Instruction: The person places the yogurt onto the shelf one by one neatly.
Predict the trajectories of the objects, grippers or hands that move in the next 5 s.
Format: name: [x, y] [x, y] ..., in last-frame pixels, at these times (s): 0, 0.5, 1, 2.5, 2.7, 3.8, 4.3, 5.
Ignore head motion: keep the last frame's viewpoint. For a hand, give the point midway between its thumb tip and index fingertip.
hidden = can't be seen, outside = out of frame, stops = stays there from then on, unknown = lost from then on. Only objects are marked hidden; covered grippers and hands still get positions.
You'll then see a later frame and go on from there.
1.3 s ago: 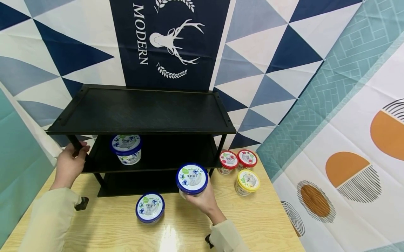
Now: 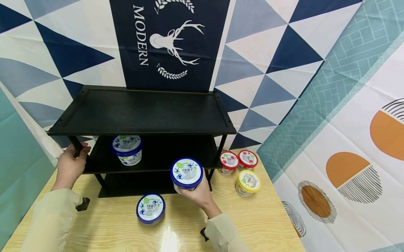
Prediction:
blue-lidded yogurt tub: [187, 175] [182, 172] [178, 170] [172, 157] [172, 155] [170, 149] stops
right hand: [192, 176] [187, 173] [184, 171] [178, 158] [178, 156] [176, 148] [175, 147] [173, 146]

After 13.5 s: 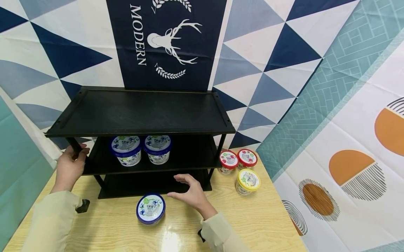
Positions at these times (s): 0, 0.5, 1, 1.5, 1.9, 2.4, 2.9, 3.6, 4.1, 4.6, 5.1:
right hand: [177, 186] [177, 196] [173, 200] [170, 203] [168, 205] [164, 210] [161, 211] [158, 211] stops

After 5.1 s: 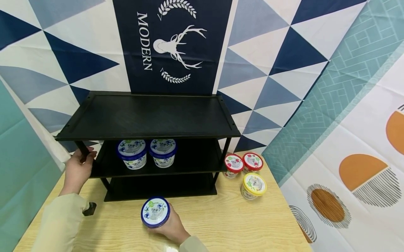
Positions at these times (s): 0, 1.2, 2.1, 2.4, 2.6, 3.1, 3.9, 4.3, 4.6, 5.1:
blue-lidded yogurt tub: [156, 213] [167, 202] [175, 195] [178, 194] [178, 193] [182, 191] [189, 182] [192, 178] [193, 175] [194, 169]
right hand: [161, 214] [172, 202] [180, 196] [183, 195] [184, 194] [187, 192] [195, 183] [197, 179] [198, 176] [200, 169]

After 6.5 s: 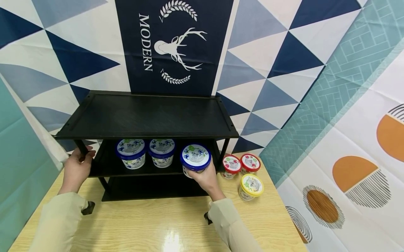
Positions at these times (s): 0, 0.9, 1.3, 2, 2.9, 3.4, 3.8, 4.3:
blue-lidded yogurt tub: [196, 160] [196, 156] [195, 155] [193, 153] stops
right hand: [201, 160] [201, 155] [201, 153] [199, 150] stops

